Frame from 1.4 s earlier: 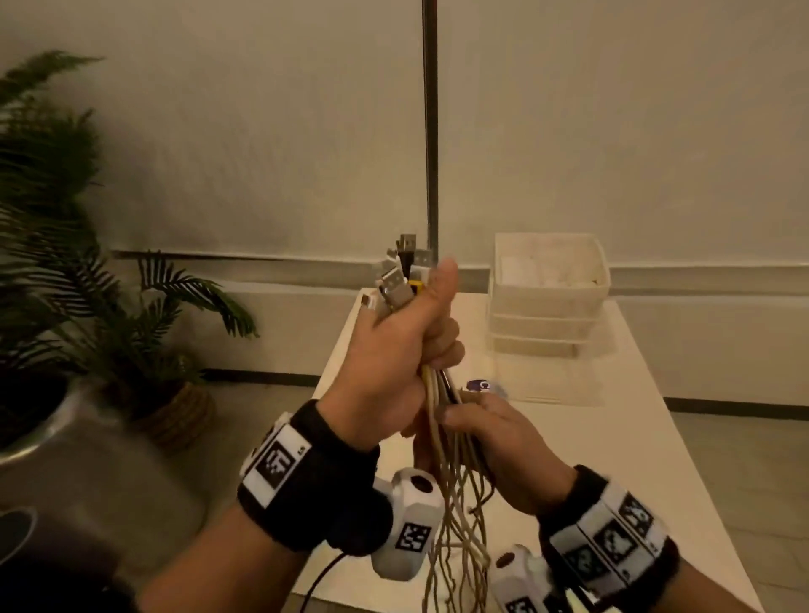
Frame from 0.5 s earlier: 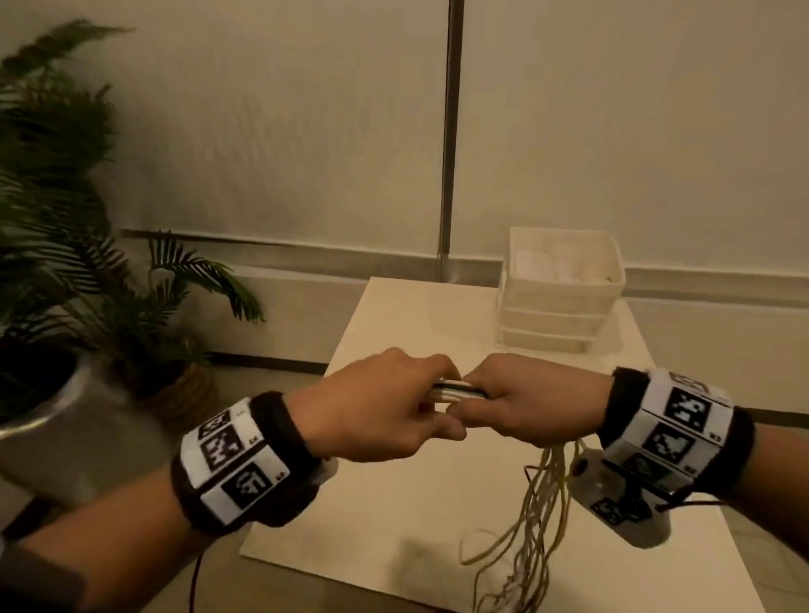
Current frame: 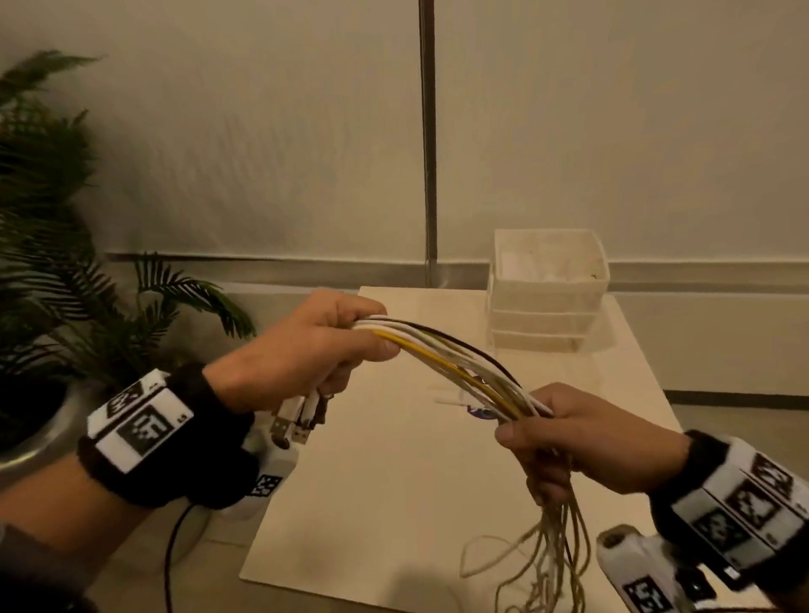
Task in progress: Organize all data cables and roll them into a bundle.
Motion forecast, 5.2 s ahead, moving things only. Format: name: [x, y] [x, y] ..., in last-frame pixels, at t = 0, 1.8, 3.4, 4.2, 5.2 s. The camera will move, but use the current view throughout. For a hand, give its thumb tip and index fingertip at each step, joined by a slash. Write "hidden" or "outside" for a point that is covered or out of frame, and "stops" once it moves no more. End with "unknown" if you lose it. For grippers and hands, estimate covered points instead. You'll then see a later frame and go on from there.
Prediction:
bundle of white, yellow and black data cables: [474, 377] [499, 412] [535, 383] [517, 410] [495, 433]
left hand: [398, 350]/[384, 353] [488, 377]/[484, 392] [439, 378]/[460, 380] [489, 356]/[492, 358] [463, 404]/[477, 385]
right hand: [496, 434]/[534, 459] [470, 413]/[449, 384] [526, 350]/[521, 372] [519, 424]/[520, 434] [498, 442]/[537, 457]

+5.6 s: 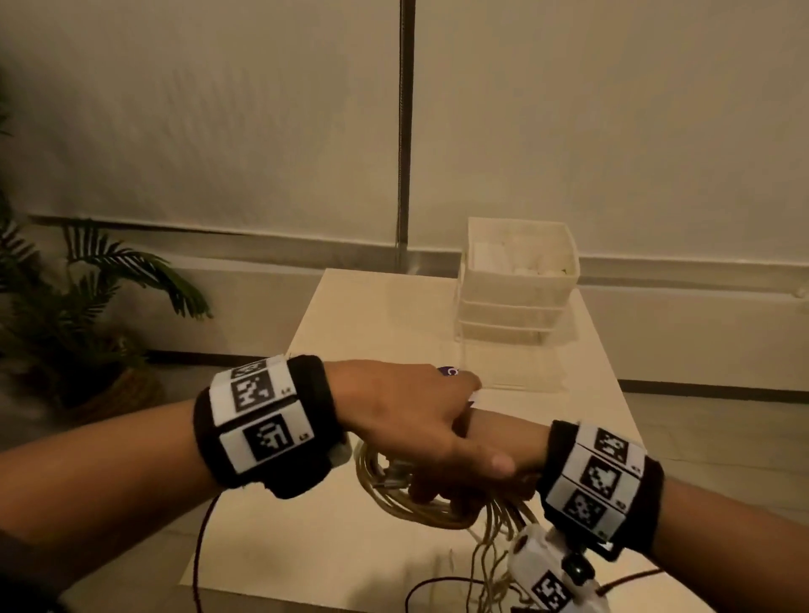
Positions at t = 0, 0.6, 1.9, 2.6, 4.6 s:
bundle of white, yellow and black data cables: [436, 493] [421, 533] [405, 505] [444, 456] [387, 225]
left hand: [513, 462]/[492, 389] [433, 535]/[437, 542] [410, 523]/[403, 527] [443, 390]/[416, 428] [358, 99]/[371, 146]
right hand: [419, 469]/[409, 468] [391, 554]/[385, 528] [440, 506]/[419, 461] [482, 427]/[440, 391] [541, 535]/[537, 523]

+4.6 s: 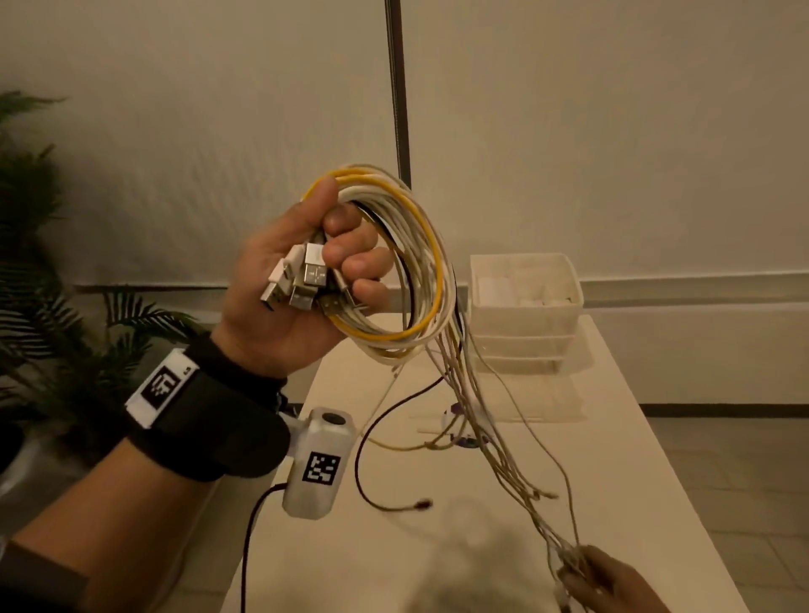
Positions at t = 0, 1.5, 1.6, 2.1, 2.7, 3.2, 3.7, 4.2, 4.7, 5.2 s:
bundle of white, yellow and black data cables: [386, 278] [372, 321] [354, 301] [342, 292] [426, 377] [435, 408] [468, 444] [424, 411] [432, 364] [428, 370]
left hand: [346, 191]/[356, 229] [344, 224]/[345, 258] [321, 221]/[327, 251] [295, 221]/[313, 255] [474, 361]/[466, 373] [476, 373]/[468, 385] [487, 429]/[476, 435] [419, 365]/[413, 380] [404, 310]/[406, 335] [422, 322]/[416, 350]
right hand: [568, 575]/[563, 562] [388, 416]/[380, 415] [392, 449]/[383, 447] [432, 489]/[425, 488] [453, 432]/[438, 409] [424, 414]/[426, 396] [467, 404]/[465, 371] [487, 388]/[495, 394] [460, 412]/[466, 421] [477, 419]/[483, 429]

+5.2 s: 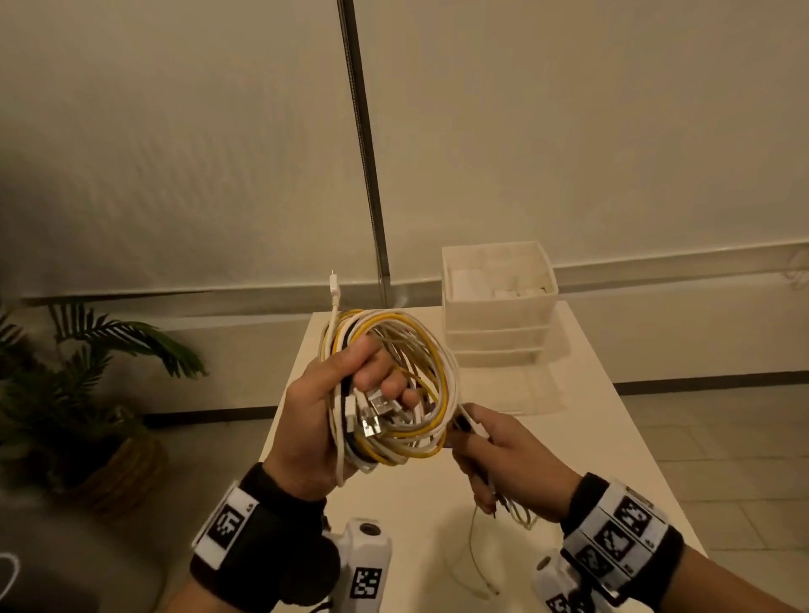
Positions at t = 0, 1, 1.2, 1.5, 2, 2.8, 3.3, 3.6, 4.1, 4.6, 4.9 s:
bundle of white, yellow and black data cables: [389, 388] [412, 479] [403, 433] [398, 395] [419, 397] [379, 287] [350, 296] [441, 429] [373, 403] [386, 392] [389, 387]
left hand: [376, 338]/[369, 372] [445, 478]/[441, 488] [444, 420]/[451, 417] [410, 357]/[418, 354] [400, 363]/[413, 353] [360, 261]/[385, 260] [409, 307]/[381, 282] [406, 337]/[470, 374] [379, 368]/[383, 377] [405, 387]/[406, 375] [388, 378]/[390, 373]
right hand: [447, 433]/[455, 444] [407, 482]/[366, 381] [418, 400]/[399, 371] [426, 376]/[390, 343] [425, 356]/[409, 339] [419, 420]/[425, 435] [418, 496]/[422, 493] [416, 340]/[442, 330] [517, 355]/[515, 371] [479, 348]/[488, 231] [414, 410]/[409, 351]

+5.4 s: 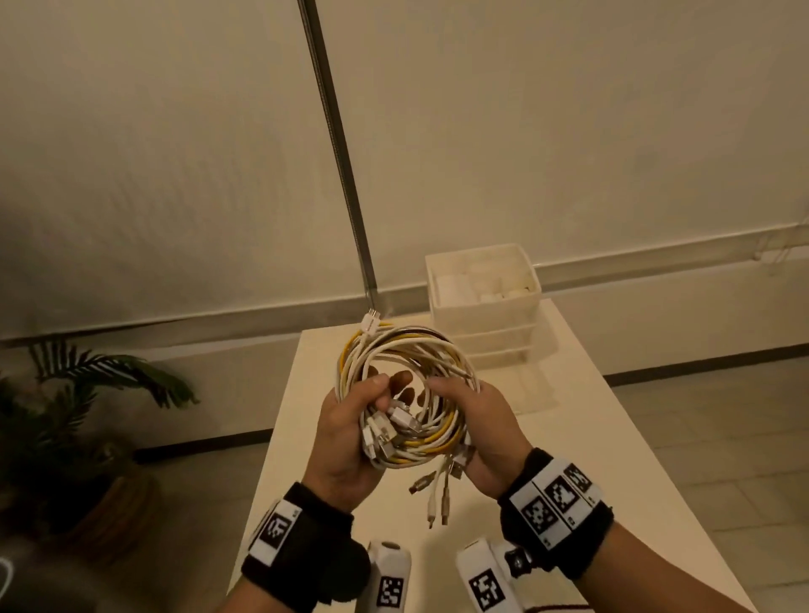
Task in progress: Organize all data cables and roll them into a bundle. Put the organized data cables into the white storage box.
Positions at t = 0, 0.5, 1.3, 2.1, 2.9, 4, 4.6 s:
bundle of white, yellow and black data cables: [407, 396] [419, 407] [441, 478] [514, 419] [496, 376] [490, 370] [489, 370]
left hand: [398, 379]/[387, 404] [392, 390]/[408, 387] [423, 467]/[423, 434] [495, 405]/[478, 398] [468, 371]/[468, 381] [476, 372]/[467, 358] [474, 369]/[465, 358]
right hand: [427, 382]/[417, 376] [434, 397]/[439, 377] [442, 456]/[440, 423] [531, 403]/[549, 385] [512, 375]/[514, 383] [502, 367]/[498, 352] [498, 365]/[502, 352]

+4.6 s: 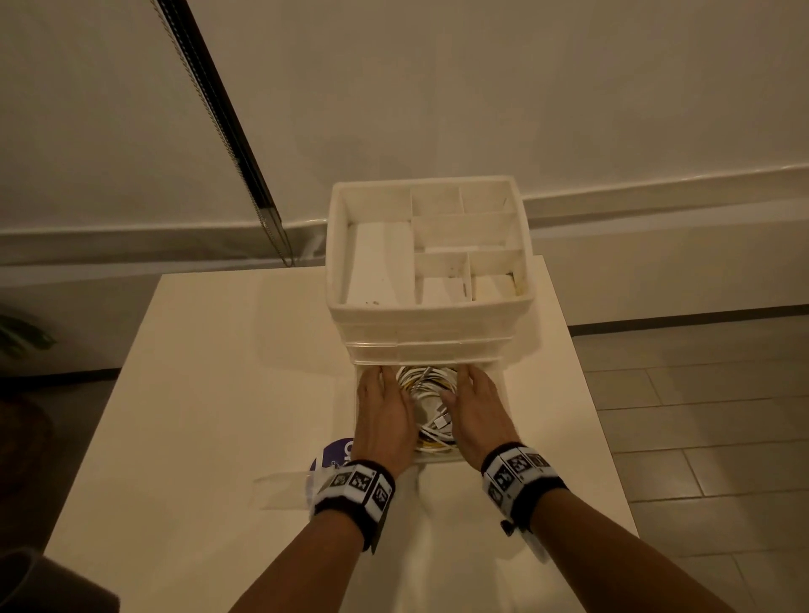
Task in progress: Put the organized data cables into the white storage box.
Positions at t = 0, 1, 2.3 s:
bundle of white, yellow and black data cables: [427, 407] [426, 388] [426, 388]
clear plastic drawer: [430, 412] [427, 406] [429, 389]
left hand: [405, 392]/[396, 367] [386, 417]/[351, 339] [382, 433]/[357, 339]
right hand: [444, 393]/[455, 363] [481, 438]/[502, 339] [493, 420]/[482, 333]

